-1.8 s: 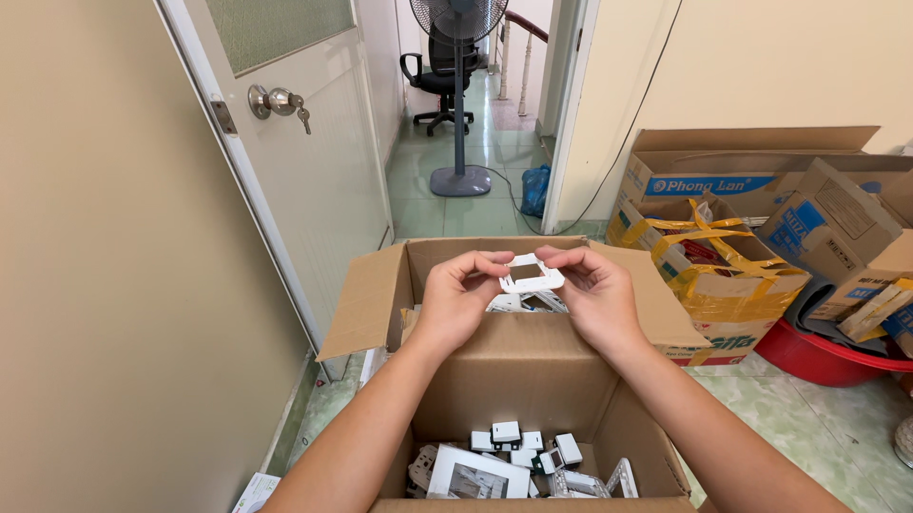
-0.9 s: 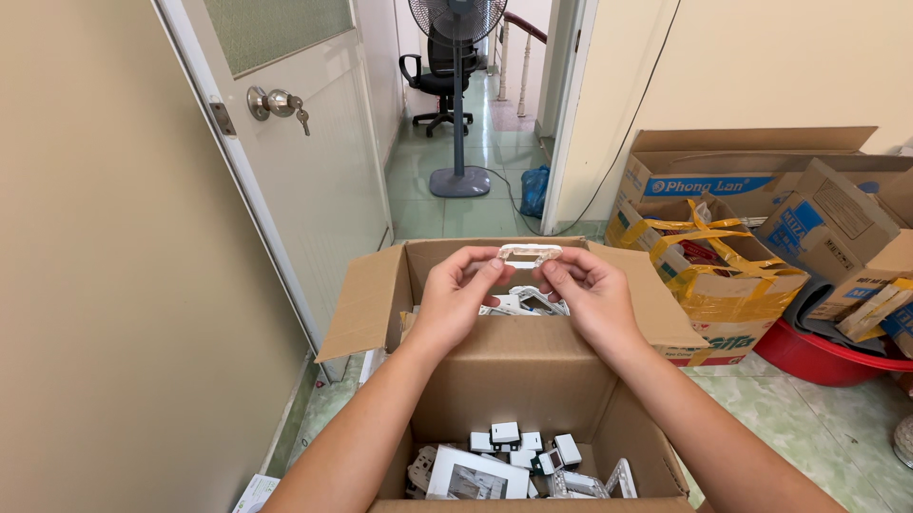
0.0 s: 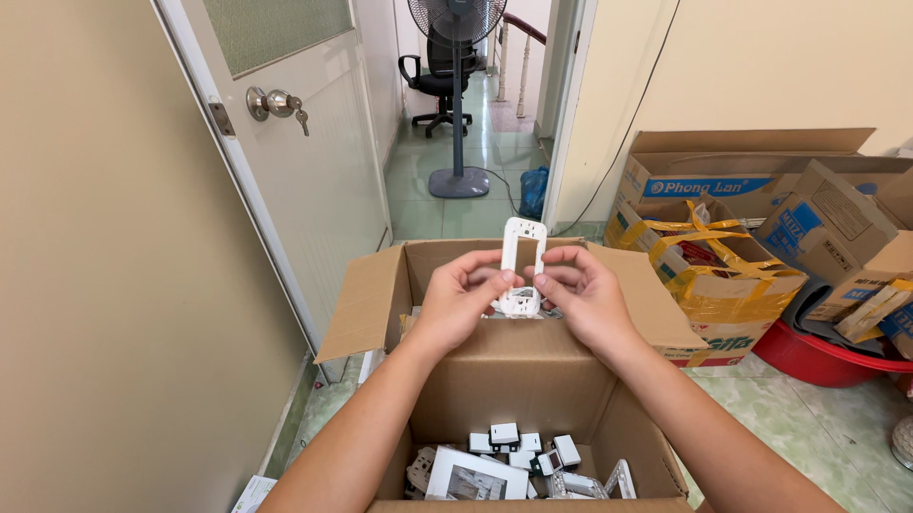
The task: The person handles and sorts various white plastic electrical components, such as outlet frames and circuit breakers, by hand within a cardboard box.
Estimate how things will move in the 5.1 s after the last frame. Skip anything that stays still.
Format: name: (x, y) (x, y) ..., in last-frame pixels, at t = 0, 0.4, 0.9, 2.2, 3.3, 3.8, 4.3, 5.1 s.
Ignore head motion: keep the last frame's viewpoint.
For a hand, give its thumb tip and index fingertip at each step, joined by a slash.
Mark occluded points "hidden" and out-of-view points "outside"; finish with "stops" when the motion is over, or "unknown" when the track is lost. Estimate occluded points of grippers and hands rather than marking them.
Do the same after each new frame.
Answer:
white plastic mounting frame: (522, 265) (532, 281) (518, 267) (525, 266) (528, 261) (521, 268) (523, 262) (523, 272)
left hand: (515, 273)/(513, 253) (537, 307)/(535, 271) (504, 275)/(502, 258) (503, 265)/(501, 253) (518, 281)/(514, 260) (504, 266)/(504, 259) (489, 250)/(505, 265) (517, 284)/(499, 238)
right hand: (535, 277)/(542, 256) (534, 287)/(536, 260) (534, 279)/(531, 260) (557, 264)/(538, 249) (532, 277)/(542, 258) (557, 276)/(539, 257) (544, 271)/(539, 261) (532, 286)/(537, 265)

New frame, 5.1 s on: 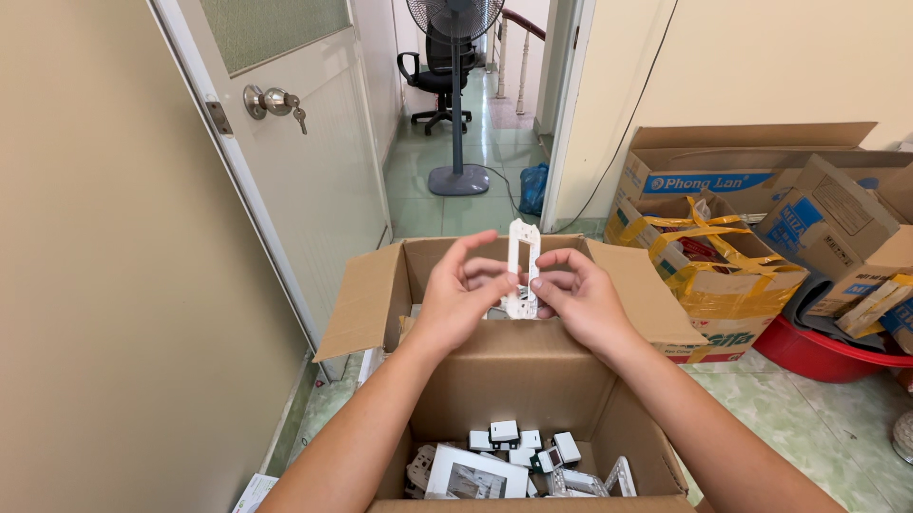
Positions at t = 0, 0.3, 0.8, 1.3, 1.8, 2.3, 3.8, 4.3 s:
white plastic mounting frame: (522, 269) (536, 278) (520, 266) (514, 283) (510, 284) hidden hidden hidden
white single-window faceplate: (476, 477) (476, 477) (476, 477) (476, 477) (476, 477) (476, 477) (514, 258) (520, 258)
left hand: (516, 282)/(497, 236) (540, 313)/(532, 254) (506, 277)/(501, 245) (508, 288)/(514, 263) (472, 253)/(458, 247) (483, 264)/(475, 256) (505, 277)/(504, 268) (498, 274)/(496, 257)
right hand: (531, 284)/(536, 263) (533, 289)/(532, 264) (534, 278)/(536, 258) (509, 310)/(522, 275) (536, 275)/(523, 272) (475, 429)/(455, 418) (526, 274)/(529, 257) (532, 270)/(537, 253)

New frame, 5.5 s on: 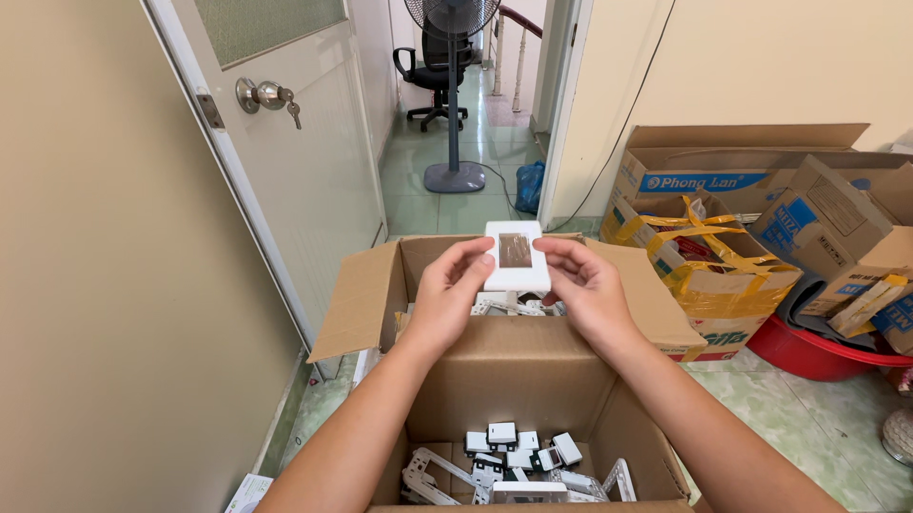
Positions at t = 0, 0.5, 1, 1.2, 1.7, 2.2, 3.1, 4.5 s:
white single-window faceplate: (515, 255) (518, 259) (515, 258) (519, 263) (519, 265) (516, 261) (520, 259) (521, 273)
left hand: (491, 257)/(493, 242) (479, 247)/(494, 247) (496, 266)/(493, 248) (517, 283)/(507, 250) (518, 281)/(509, 256) (494, 269)/(493, 254) (496, 268)/(494, 263) (494, 281)/(500, 263)
right hand: (539, 271)/(536, 243) (539, 270)/(534, 246) (532, 270)/(536, 253) (532, 276)/(536, 259) (532, 278)/(539, 259) (531, 274)/(539, 252) (538, 264)/(537, 261) (528, 280)/(538, 264)

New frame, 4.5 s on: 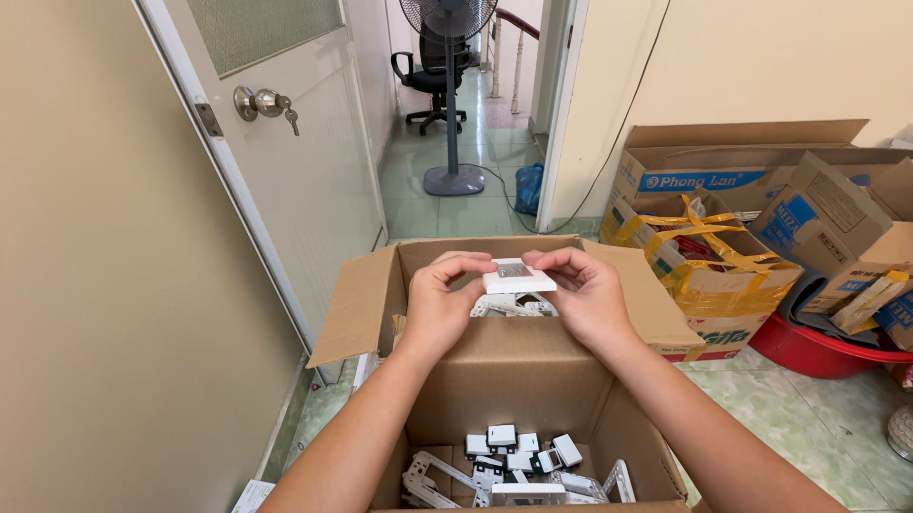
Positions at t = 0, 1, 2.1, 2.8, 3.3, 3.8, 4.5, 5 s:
white single-window faceplate: (516, 275) (516, 259) (522, 270) (507, 265) (524, 261) (487, 302) hidden hidden
left hand: (490, 283)/(496, 265) (475, 251)/(492, 266) (523, 292)/(513, 265) (496, 273)/(493, 255) (509, 275)/(496, 271) (478, 253)/(464, 255) (480, 268)/(475, 268) (485, 276)/(481, 277)
right hand: (524, 282)/(533, 266) (532, 268)/(532, 257) (528, 284)/(532, 259) (516, 292)/(534, 255) (547, 261)/(547, 255) (509, 303)/(498, 293) (492, 483)/(459, 502) (533, 467)/(493, 473)

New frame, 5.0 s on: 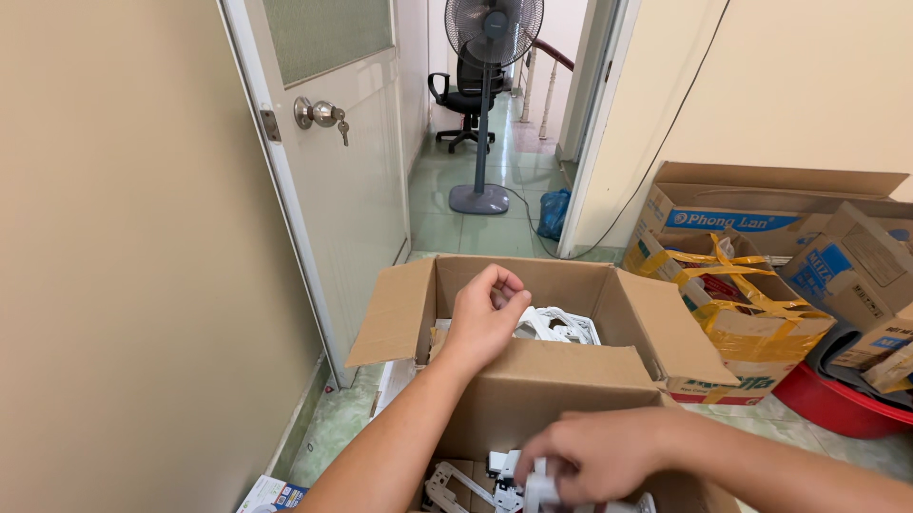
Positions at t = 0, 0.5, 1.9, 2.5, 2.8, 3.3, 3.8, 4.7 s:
white two-hole faceplate: (539, 489) (565, 341) (554, 282) (551, 282) stops
left hand: (524, 295)/(520, 296) (564, 319)/(563, 322) (539, 302)/(538, 289) (537, 306)/(521, 273) (539, 296)/(530, 280) (517, 268)/(530, 287) (531, 294)/(527, 284) (541, 301)/(536, 289)
right hand: (562, 488)/(521, 491) (586, 300)/(562, 281) (560, 298)/(566, 282) (567, 300)/(584, 275) (582, 295)/(573, 281) (573, 298)/(565, 281) (562, 307)/(567, 284) (565, 306)/(579, 279)

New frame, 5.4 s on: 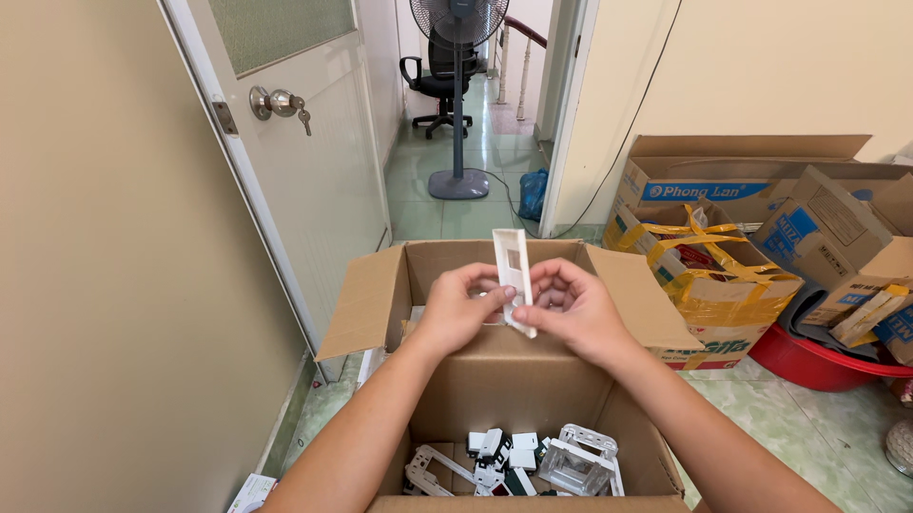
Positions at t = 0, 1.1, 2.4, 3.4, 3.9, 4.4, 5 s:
white two-hole faceplate: (515, 281) (531, 261) (533, 271) (520, 267) (526, 264) (520, 270) (534, 277)
left hand: (513, 291)/(507, 276) (501, 269)/(506, 261) (511, 285)/(506, 273) (501, 266)/(501, 260) (483, 250)/(502, 264) (498, 277)/(488, 250) (541, 307)/(533, 264)
right hand: (514, 314)/(525, 276) (551, 272)/(540, 265) (531, 285)/(541, 266) (550, 284)/(543, 253) (546, 273)/(540, 264) (538, 282)/(541, 261) (540, 289)/(538, 270)

